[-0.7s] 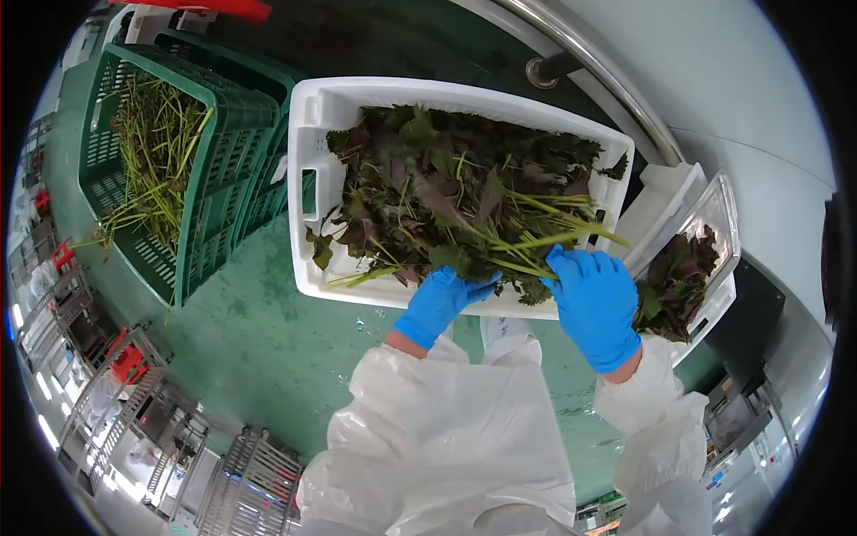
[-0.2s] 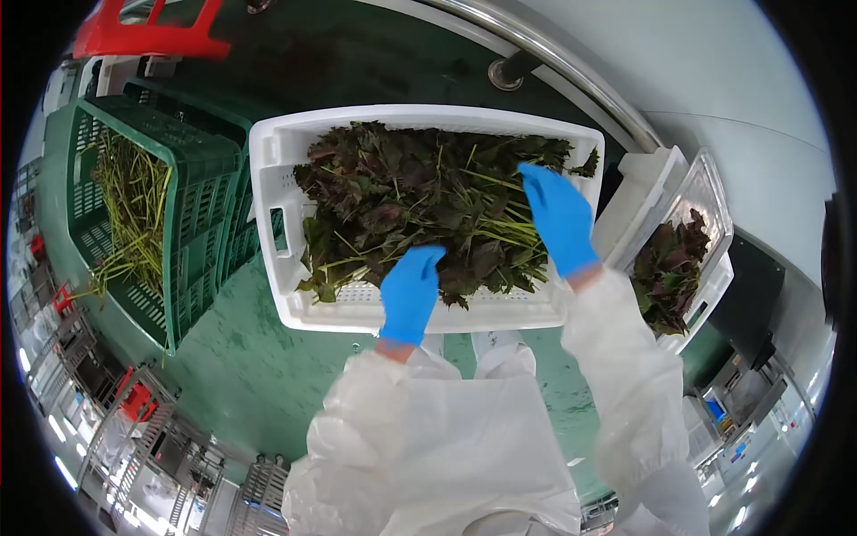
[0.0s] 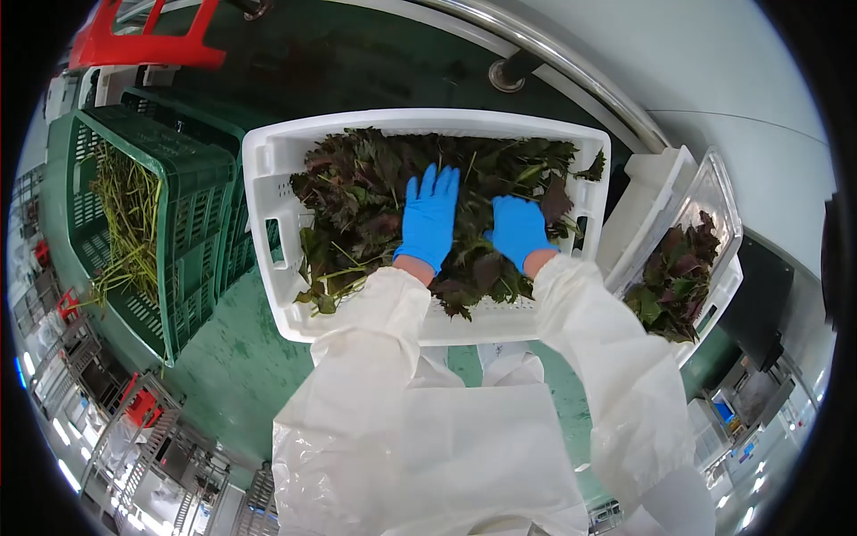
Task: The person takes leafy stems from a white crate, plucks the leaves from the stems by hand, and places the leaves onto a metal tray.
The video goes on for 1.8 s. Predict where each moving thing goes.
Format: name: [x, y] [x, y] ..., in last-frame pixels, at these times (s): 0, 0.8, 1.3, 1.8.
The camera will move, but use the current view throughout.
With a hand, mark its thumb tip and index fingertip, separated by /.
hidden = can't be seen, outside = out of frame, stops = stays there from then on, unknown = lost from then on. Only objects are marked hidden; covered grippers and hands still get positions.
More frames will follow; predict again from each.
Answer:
left hand: [441, 206]/[454, 175] [429, 330]/[432, 293] [480, 334]/[488, 312] [467, 279]/[469, 267]
right hand: [493, 231]/[499, 206] [509, 278]/[499, 254] [530, 308]/[529, 289] [517, 356]/[516, 334]

